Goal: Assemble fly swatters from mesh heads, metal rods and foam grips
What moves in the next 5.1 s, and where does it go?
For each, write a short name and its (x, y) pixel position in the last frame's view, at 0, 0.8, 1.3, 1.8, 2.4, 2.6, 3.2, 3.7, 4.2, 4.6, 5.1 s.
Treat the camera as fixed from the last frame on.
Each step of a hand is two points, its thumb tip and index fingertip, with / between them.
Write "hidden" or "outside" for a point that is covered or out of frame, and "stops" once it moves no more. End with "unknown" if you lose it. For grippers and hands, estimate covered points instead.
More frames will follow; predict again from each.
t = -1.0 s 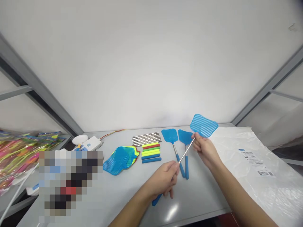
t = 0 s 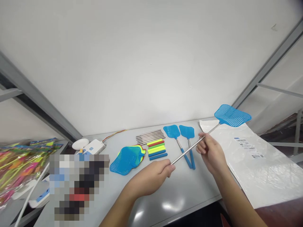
blue fly swatter with telescopic rod: (194, 146) (226, 130) (215, 133) (209, 135) (209, 139) (209, 135) (206, 130) (207, 121) (190, 129) (178, 131) (169, 133)
left hand: (175, 164)/(169, 177) (188, 150)/(181, 160) (157, 166)/(152, 176) (160, 164)/(155, 175) (157, 165)/(152, 173) (155, 160)/(151, 168) (147, 148)/(146, 149) (157, 151)/(153, 157) (147, 151)/(144, 156) (145, 149)/(143, 154) (149, 149)/(146, 157)
right hand: (203, 135)/(197, 137) (227, 125)/(221, 130) (225, 123)/(221, 128) (191, 140)/(188, 145) (183, 147)/(178, 152) (180, 144)/(175, 149) (179, 133)/(175, 137) (175, 135)/(167, 135) (187, 124)/(176, 124) (203, 117)/(193, 116) (198, 112)/(191, 109)

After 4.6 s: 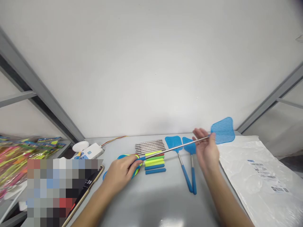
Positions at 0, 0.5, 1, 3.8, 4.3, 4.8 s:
blue fly swatter with telescopic rod: (179, 147) (168, 148) (169, 151) (186, 159) stops
telescopic metal rod: hidden hidden hidden (148, 143) (151, 167) (162, 176)
left hand: (141, 162)/(139, 167) (145, 163)/(141, 171) (161, 164)/(162, 174) unknown
right hand: (210, 134)/(198, 131) (203, 128)/(196, 123) (174, 150)/(170, 150) (149, 144)/(148, 138) (154, 165)/(155, 161) (162, 170)/(161, 172)

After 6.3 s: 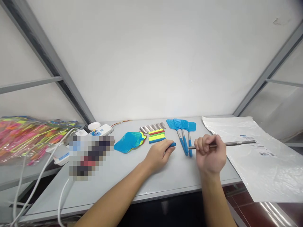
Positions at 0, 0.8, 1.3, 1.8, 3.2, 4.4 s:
telescopic metal rod: (222, 144) (201, 144) (195, 153) (183, 152) (193, 153) (210, 159)
blue foam grip: (171, 146) (175, 154) (177, 157) hidden (143, 148) hidden
left hand: (174, 148)/(176, 147) (178, 156)/(177, 159) (180, 160)/(178, 162) (176, 157)/(174, 159) (148, 147)/(147, 146) (164, 160)/(159, 162)
right hand: (216, 136)/(208, 146) (197, 137)/(193, 147) (216, 138)/(210, 146) (199, 138)/(192, 150) (239, 161)/(237, 160) (188, 162)/(195, 165)

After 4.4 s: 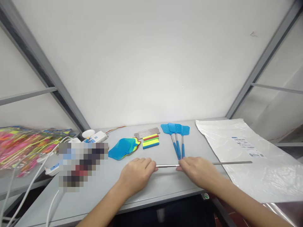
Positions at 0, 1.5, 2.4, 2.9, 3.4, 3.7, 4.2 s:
telescopic metal rod: (199, 164) (100, 185) (164, 161) (160, 166) (166, 173) (175, 170) (179, 164)
blue mesh swatter head: (122, 148) (119, 150) (198, 128) (184, 140) (193, 146) (201, 145) (228, 140)
left hand: (155, 166)/(151, 169) (62, 226)/(76, 216) (147, 177)/(148, 186) (153, 175)/(152, 188) (164, 174)/(162, 191) (171, 174)/(170, 189) (153, 178)/(148, 190)
right hand: (178, 167)/(185, 170) (131, 146)/(130, 147) (189, 138)/(188, 143) (176, 149)/(181, 160) (183, 160)/(191, 173) (190, 160)/(197, 175) (187, 152)/(183, 158)

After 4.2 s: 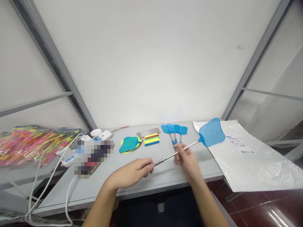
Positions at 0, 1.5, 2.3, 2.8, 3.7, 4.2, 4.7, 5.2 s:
telescopic metal rod: (175, 154) (203, 142) (194, 148) (181, 153) (170, 147) (170, 152) (179, 135) (165, 147)
blue foam grip: hidden hidden (136, 159) (127, 159) (142, 155) (155, 156) (178, 155) (172, 157)
blue mesh swatter head: (212, 132) (260, 112) (251, 135) (239, 146) (209, 135) (200, 142) (181, 115) (155, 130)
left hand: (153, 164)/(149, 174) (143, 163)/(141, 172) (135, 158)/(136, 166) (130, 158)/(130, 164) (142, 153)/(141, 162) (154, 155)/(152, 166) (167, 146)/(166, 153) (156, 135)/(159, 135)
right hand: (182, 144)/(178, 150) (191, 143)/(185, 147) (186, 144)/(182, 144) (212, 142)/(204, 141) (215, 135)/(211, 130) (204, 140)/(202, 135) (173, 140)/(174, 143) (164, 152)/(166, 150)

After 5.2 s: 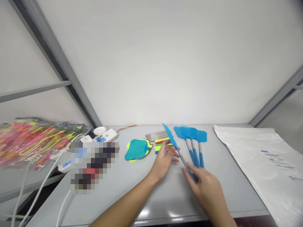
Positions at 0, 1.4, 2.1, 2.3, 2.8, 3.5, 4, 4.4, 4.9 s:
telescopic metal rod: (183, 160) (194, 142) (194, 142) (194, 142) (194, 142) (194, 142) hidden hidden hidden
blue foam grip: (193, 176) (197, 156) (197, 160) stops
blue mesh swatter head: (169, 135) (189, 129) stops
telescopic metal rod: hidden hidden hidden hidden (157, 133) (165, 117) (195, 136) (194, 134) (190, 134)
blue foam grip: (160, 151) (160, 151) (160, 151) (160, 151) (160, 151) (166, 152) (167, 150) (174, 157) (175, 155)
left hand: (175, 147)/(176, 144) (183, 164)/(183, 171) (196, 186)/(201, 168) (198, 189)/(201, 172) (178, 163)/(176, 163) (162, 154)/(161, 153) (166, 152)/(166, 152) (179, 159)/(178, 159) (179, 157)/(175, 161)
right hand: (185, 171)/(185, 165) (199, 149)/(195, 144) (204, 167)/(199, 158) (205, 167)/(200, 158) (162, 129)/(159, 132) (166, 122)/(163, 121) (208, 119)/(200, 134) (208, 118)/(201, 135) (202, 116)/(199, 139)

